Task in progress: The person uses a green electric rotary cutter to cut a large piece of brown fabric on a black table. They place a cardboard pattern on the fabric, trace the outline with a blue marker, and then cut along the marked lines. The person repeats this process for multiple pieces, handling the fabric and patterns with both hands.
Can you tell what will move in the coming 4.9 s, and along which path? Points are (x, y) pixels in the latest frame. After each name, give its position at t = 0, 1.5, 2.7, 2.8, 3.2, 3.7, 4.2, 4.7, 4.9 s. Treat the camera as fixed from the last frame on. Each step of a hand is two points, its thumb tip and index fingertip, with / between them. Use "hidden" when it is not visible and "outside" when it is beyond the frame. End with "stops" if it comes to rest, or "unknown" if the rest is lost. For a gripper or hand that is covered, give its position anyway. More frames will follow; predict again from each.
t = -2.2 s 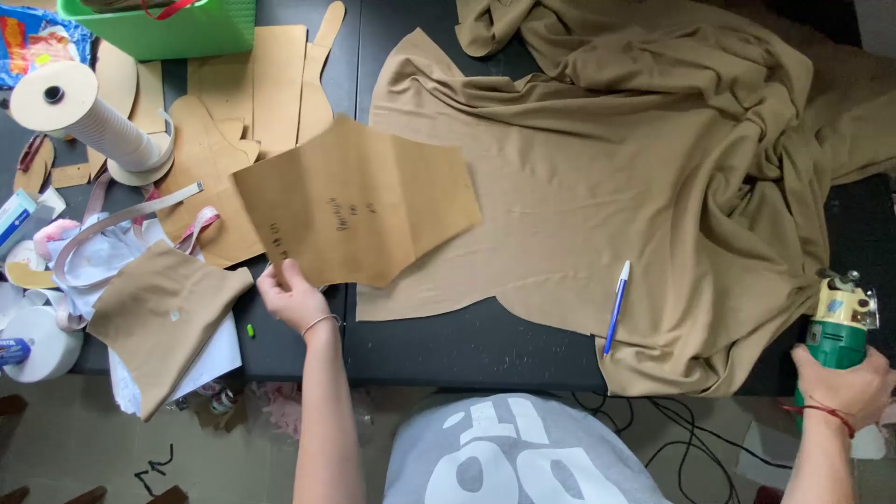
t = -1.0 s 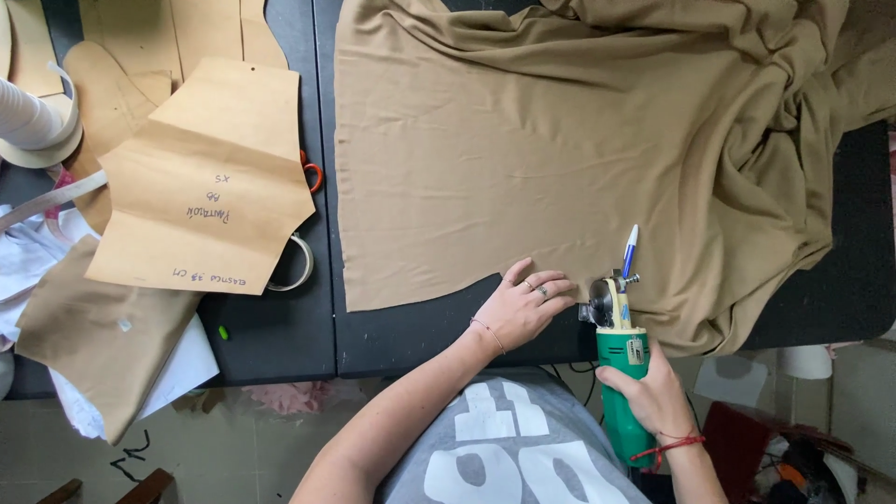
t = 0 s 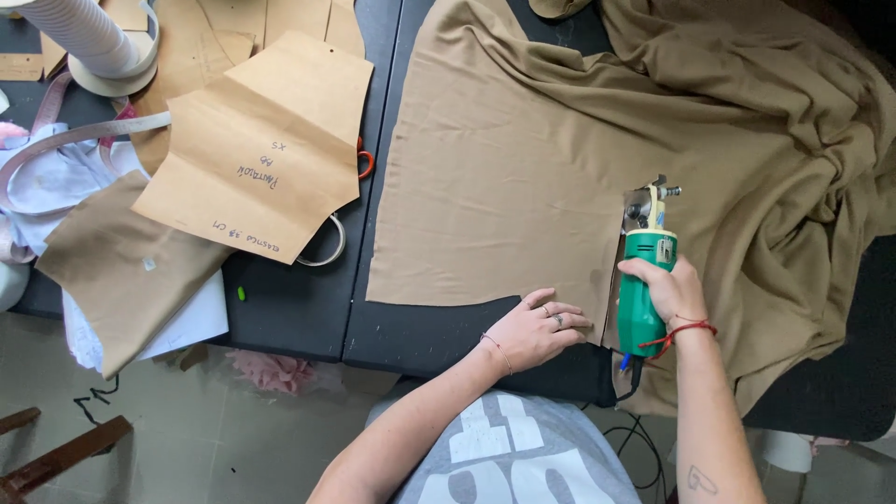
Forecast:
green electric rotary cutter: (645, 269) (646, 186) (600, 86) (595, 82) (577, 87) (539, 97) (491, 103) (447, 110) (492, 142)
left hand: (569, 338)/(581, 336) (582, 323)/(580, 315) (573, 316)/(583, 316) (573, 315)/(582, 316) (574, 313)/(581, 316) (575, 313)/(584, 313) (573, 314)/(582, 315) (578, 316)/(587, 317) (579, 321)/(583, 321)
right hand: (612, 266)/(642, 261) (640, 209)/(631, 176) (616, 109)/(583, 77) (617, 101)/(576, 71) (601, 108)/(571, 92) (561, 121)/(534, 99) (507, 129)/(496, 106) (457, 140)/(449, 108) (497, 173)/(484, 133)

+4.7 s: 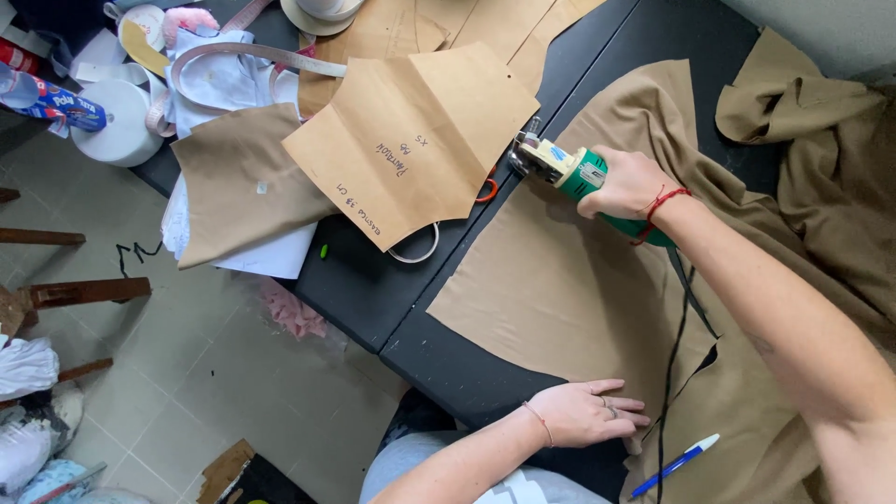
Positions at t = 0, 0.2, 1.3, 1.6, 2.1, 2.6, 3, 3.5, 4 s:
green electric rotary cutter: (588, 179) (620, 233) (726, 450) (702, 434) (646, 397) (586, 382) (587, 439) (561, 422) (553, 364)
left hand: (613, 425)/(621, 430) (612, 430)/(615, 431) (618, 446)/(627, 439) (619, 444)/(627, 442) (612, 441)/(628, 441) (625, 468)/(633, 460) (489, 367)/(487, 365) (475, 359)/(485, 363) (484, 363)/(488, 362)
right hand: (585, 212)/(589, 177) (611, 264)/(614, 219) (734, 494)/(724, 446) (705, 472)/(695, 423) (653, 438)/(639, 384) (589, 424)/(581, 371) (571, 468)/(590, 437) (541, 445)/(562, 411) (531, 397)/(556, 355)

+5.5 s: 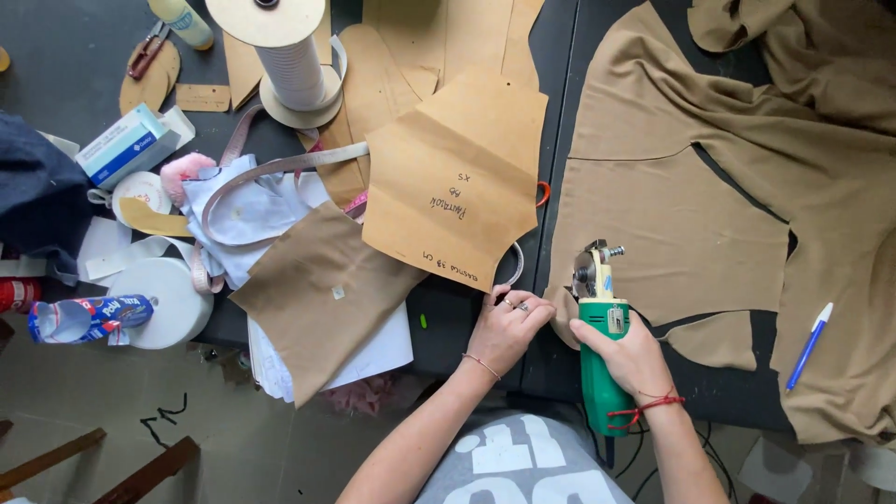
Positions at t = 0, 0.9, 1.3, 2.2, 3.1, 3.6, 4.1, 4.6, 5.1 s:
green electric rotary cutter: (603, 333) (599, 222) (590, 292) (868, 421) outside stops
blue pen with white cap: (809, 346) (809, 346) (809, 346) (809, 346) (809, 346) (809, 346) (809, 346) (814, 349) (818, 302)
brown fabric pants panel: (679, 235) (679, 235) (679, 235) (679, 235) (815, 310) (778, 320) (657, 301) (649, 294) (662, 300)
narrow brown fabric scrap: (563, 311) (563, 311) (506, 390) hidden hidden hidden hidden hidden hidden
left hand: (542, 313)/(550, 312) (546, 318)/(549, 320) (450, 415)/(467, 414) (611, 297)/(581, 264) (881, 346)/(884, 287) (839, 453)/(834, 448) (630, 304)/(624, 276) (691, 362)/(695, 315) (491, 327)/(488, 312)
right hand: (561, 322)/(597, 323) (562, 216)/(594, 221) (583, 279)/(586, 275) (803, 407)/(835, 406) (870, 344)/(856, 276) (863, 408)/(849, 395) (714, 280)/(707, 264) (792, 352)/(810, 398) (794, 332)/(786, 330)

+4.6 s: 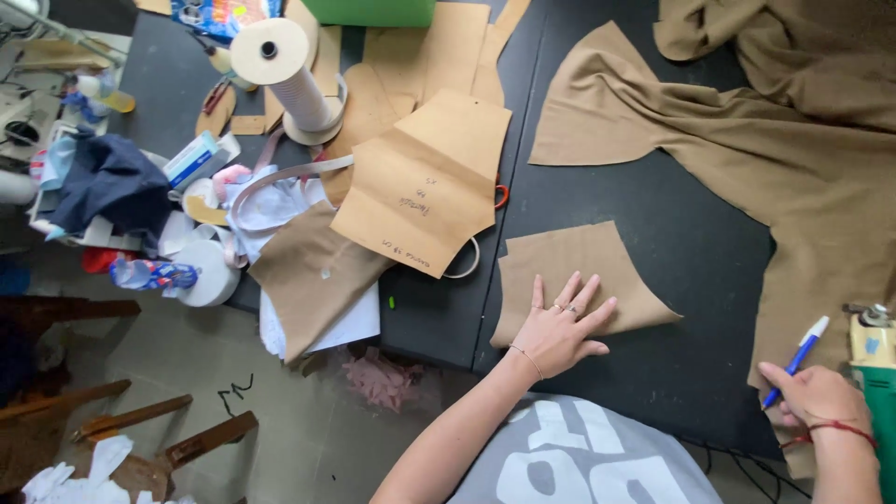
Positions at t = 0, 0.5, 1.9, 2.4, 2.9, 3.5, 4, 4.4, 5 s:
blue pen with white cap: (794, 363) (761, 300) (715, 370) (698, 361) (701, 361) (655, 416) (634, 406) (659, 390) (634, 391)
roll of masking tape: (459, 256) (459, 256) (596, 392) (593, 394) (594, 391) (574, 355) (561, 352) (557, 339) (561, 342)
left hand: (608, 348)/(615, 303) (426, 302)/(426, 290) (591, 383)/(566, 403) (587, 384)/(566, 405) (586, 382)/(567, 404) (580, 360)/(558, 380) (578, 359)/(559, 376) (583, 359)/(559, 375) (586, 357)/(559, 375)
right hand: (764, 363)/(781, 414) (726, 328)/(723, 327) (614, 353)/(635, 390) (606, 348)/(624, 390) (609, 345)/(623, 385) (601, 357)/(591, 348) (590, 355)/(588, 350) (589, 359)/(588, 351) (595, 345)/(594, 354)

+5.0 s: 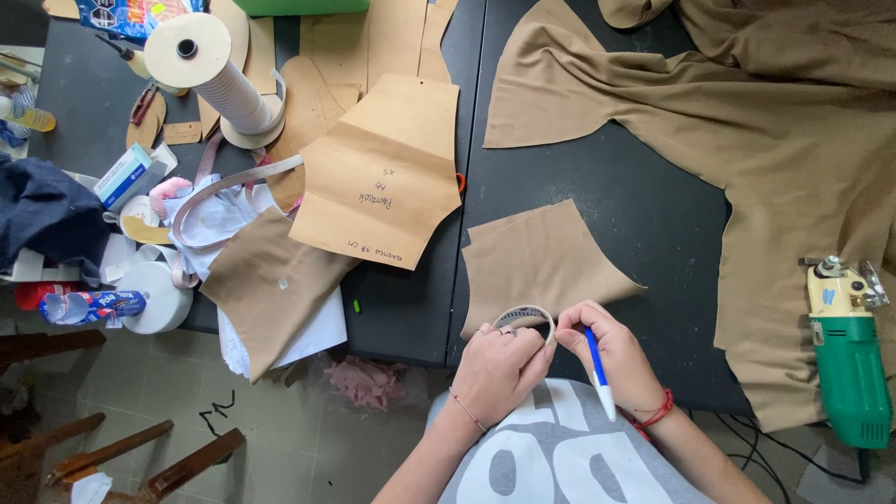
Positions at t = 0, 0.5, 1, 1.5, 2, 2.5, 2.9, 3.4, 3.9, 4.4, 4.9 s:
wide cardboard pattern with handwriting: (379, 172) (379, 172) (379, 172) (379, 172) (379, 172) (379, 172) (379, 172) (371, 169) (562, 262) outside outside
blue pen with white cap: (599, 371) (600, 371) (582, 377) (542, 276) (607, 331) (264, 291) (396, 305) (503, 261) hidden hidden hidden
brown fabric pants panel: (539, 266) (539, 266) (539, 266) (539, 266) (498, 292) (143, 294) (245, 277) (268, 279) stops
roll of masking tape: (525, 329) (530, 331) (472, 307) (422, 286) stops
left hand: (547, 343)/(522, 364) (541, 334)/(539, 337) (485, 303)/(487, 303) (472, 311)/(465, 312) (452, 321)/(447, 330) (70, 397)/(78, 390) (282, 307)/(241, 286) (355, 235)/(368, 245) (540, 345)/(549, 312) outside outside
right hand: (557, 329)/(557, 338) (563, 321)/(551, 313) (554, 315)/(548, 320) (546, 279)/(556, 252) (590, 301)/(584, 288) (208, 258)/(195, 262) (347, 302)/(367, 314) (482, 291)/(501, 277) (597, 384)/(610, 337) outside outside

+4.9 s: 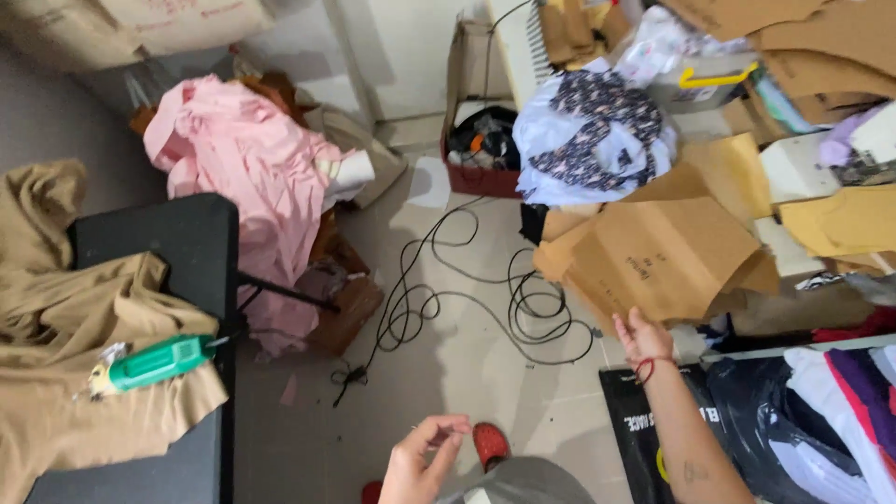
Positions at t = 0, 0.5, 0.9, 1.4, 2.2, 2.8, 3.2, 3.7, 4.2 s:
green electric rotary cutter: (147, 365) (147, 365) (147, 365) (123, 432) outside stops
large brown fabric: (84, 336) (84, 336) (84, 336) (84, 336) (48, 396) (78, 385) outside outside outside
left hand: (458, 435)/(469, 423) outside outside outside outside outside outside outside outside
right hand: (635, 309)/(634, 315) (400, 347)/(403, 321) (167, 418)/(134, 402) unknown

